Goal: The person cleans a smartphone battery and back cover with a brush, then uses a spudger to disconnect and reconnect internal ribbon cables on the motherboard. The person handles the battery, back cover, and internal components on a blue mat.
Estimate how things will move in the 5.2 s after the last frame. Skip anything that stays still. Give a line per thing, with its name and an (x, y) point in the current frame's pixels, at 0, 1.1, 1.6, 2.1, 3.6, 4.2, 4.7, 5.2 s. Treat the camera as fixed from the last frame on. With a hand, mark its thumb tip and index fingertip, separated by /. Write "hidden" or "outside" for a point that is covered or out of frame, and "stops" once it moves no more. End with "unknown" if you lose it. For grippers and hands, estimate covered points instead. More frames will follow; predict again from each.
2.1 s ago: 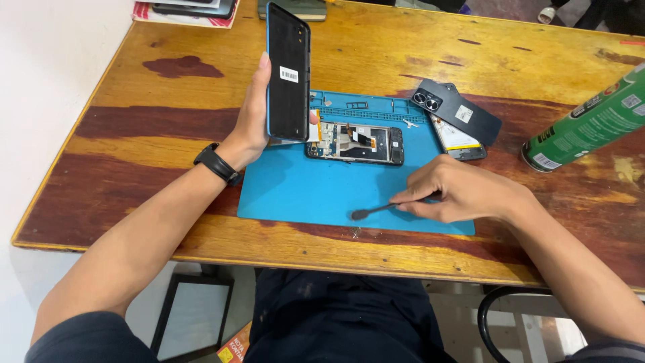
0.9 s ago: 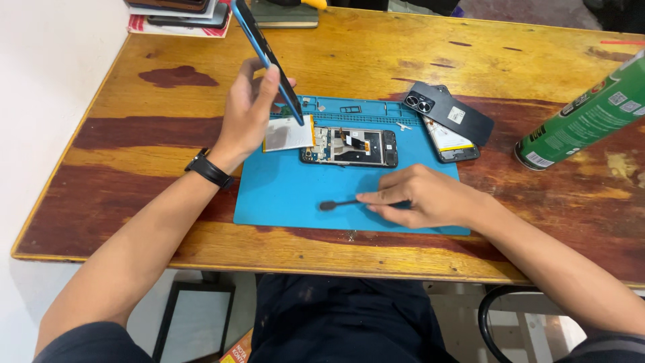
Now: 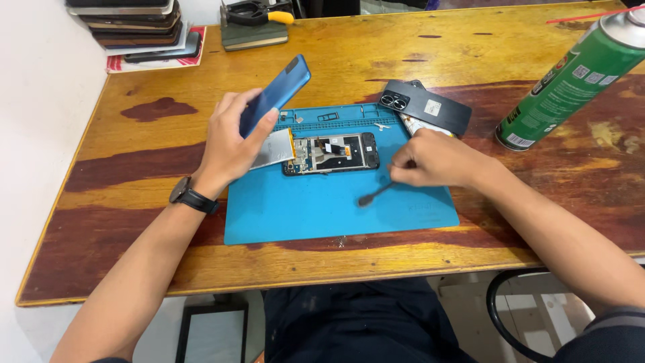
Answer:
blue phone back cover: (274, 97) (280, 122) (262, 121) stops
black cleaning brush: (387, 187) (412, 177) (405, 179) (387, 164) (389, 157) (388, 163) (393, 150) (393, 147)
opened phone body with exposed motherboard: (331, 153) (331, 153) (331, 153) (331, 157) (335, 171) stops
left hand: (274, 116)/(261, 92) (299, 154)/(283, 109) (311, 176)/(300, 135) (312, 186)/(300, 140) (324, 201)/(320, 152) stops
right hand: (395, 173)/(407, 175) (421, 161)/(439, 161) (411, 165)/(427, 163) (387, 155)/(409, 163) (387, 166)/(395, 161) (388, 168)/(398, 164) (379, 156)/(388, 152) (392, 154)/(407, 148)

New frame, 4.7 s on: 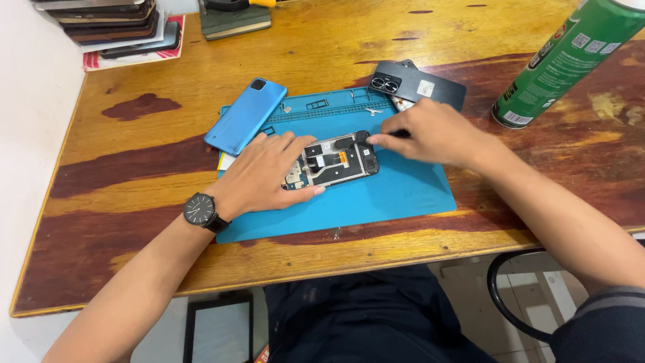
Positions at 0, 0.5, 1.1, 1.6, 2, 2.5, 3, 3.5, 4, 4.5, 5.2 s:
blue phone back cover: (246, 116) (246, 116) (246, 116) (244, 116) (235, 108) stops
black cleaning brush: (388, 135) (388, 132) (400, 108) (399, 108) (402, 103) (394, 98) (373, 116) (373, 113) (367, 126) (369, 122) (352, 145)
white battery with yellow edges: (228, 161) (228, 161) (228, 161) (228, 161) (252, 156) (244, 153) stops
small silver metal bracket: (373, 111) (373, 111) (373, 111) (373, 111) (373, 111) (373, 111) (373, 119) (373, 126) (373, 134) (365, 136) hidden
left hand: (320, 194)/(311, 142) (319, 193)/(311, 142) (315, 190)/(307, 127) (247, 145)/(233, 107) (250, 170)/(250, 128) (253, 173)/(240, 137) (320, 205)/(331, 152) (325, 195)/(324, 166) (324, 194)/(323, 171) (324, 203)/(319, 177) (334, 208)/(321, 174)
right hand: (374, 142)/(383, 138) (388, 139)/(403, 132) (402, 114)/(413, 106) (402, 115)/(411, 108) (406, 108)/(415, 100) (395, 117)/(398, 99) (384, 122)/(385, 115) (385, 124)/(388, 113) (377, 141)/(375, 137) (376, 140)/(368, 136) (363, 156)/(355, 148)

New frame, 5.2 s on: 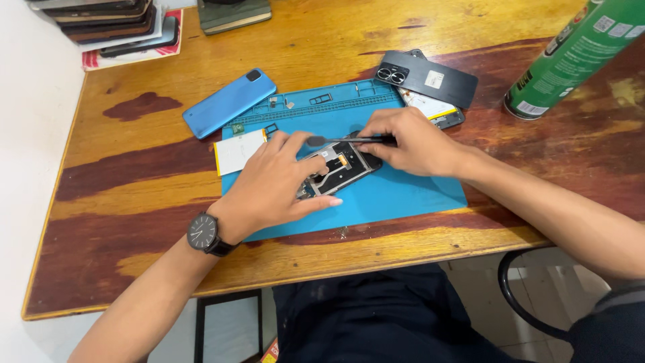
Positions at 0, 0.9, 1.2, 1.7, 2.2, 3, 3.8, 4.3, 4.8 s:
black cleaning brush: (353, 140) (336, 129) (333, 129) (332, 135) (330, 130) (333, 127) (336, 132) (339, 128) (332, 129)
left hand: (335, 206)/(321, 171) (312, 217)/(323, 183) (311, 218)/(323, 182) (310, 217)/(323, 182) (312, 216)/(324, 181) (311, 218)/(323, 182) (320, 209)/(324, 179) stops
right hand: (365, 151)/(356, 143) (347, 143)/(352, 136) (343, 143)/(349, 136) (341, 146)/(345, 137) (342, 146)/(345, 141) (346, 145)/(345, 142) stops

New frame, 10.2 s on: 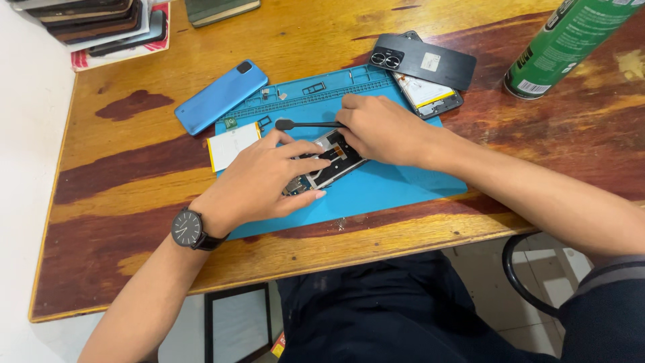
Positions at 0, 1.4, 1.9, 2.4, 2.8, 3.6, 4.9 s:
black cleaning brush: (317, 124) (318, 128) (318, 126) (318, 123) (321, 127) (381, 130) (368, 148)
left hand: (317, 200)/(324, 168) (319, 200)/(325, 167) (318, 199)/(325, 168) (318, 199)/(324, 168) (319, 199)/(324, 167) (300, 200)/(320, 177) (298, 198)/(318, 176)
right hand: (343, 135)/(349, 129) (341, 138)/(347, 132) (342, 137)/(348, 131) (345, 135)/(348, 130) (344, 136)/(349, 131) (393, 135)/(367, 132) (387, 147)/(353, 142)

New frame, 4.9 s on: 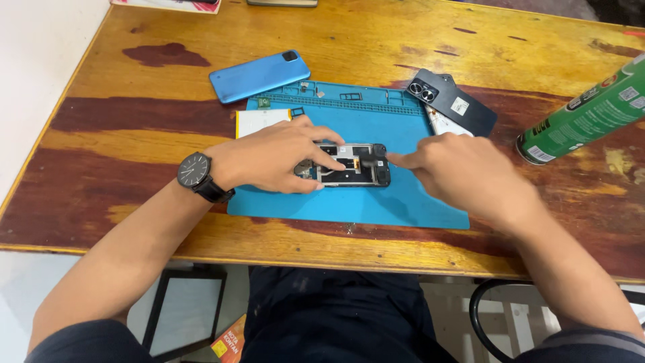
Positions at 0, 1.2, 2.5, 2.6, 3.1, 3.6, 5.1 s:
black cleaning brush: (397, 161) (402, 158) (378, 177) (395, 166) (417, 133) (414, 152) (408, 150)
left hand: (315, 189)/(339, 175) (326, 193)/(330, 174) (327, 193)/(312, 176) stops
right hand: (415, 165)/(383, 152) (410, 169)/(384, 155) (392, 187)/(363, 174) (406, 179)/(377, 166) (431, 141)/(411, 127) (418, 175)/(412, 164) (414, 184)/(408, 172)

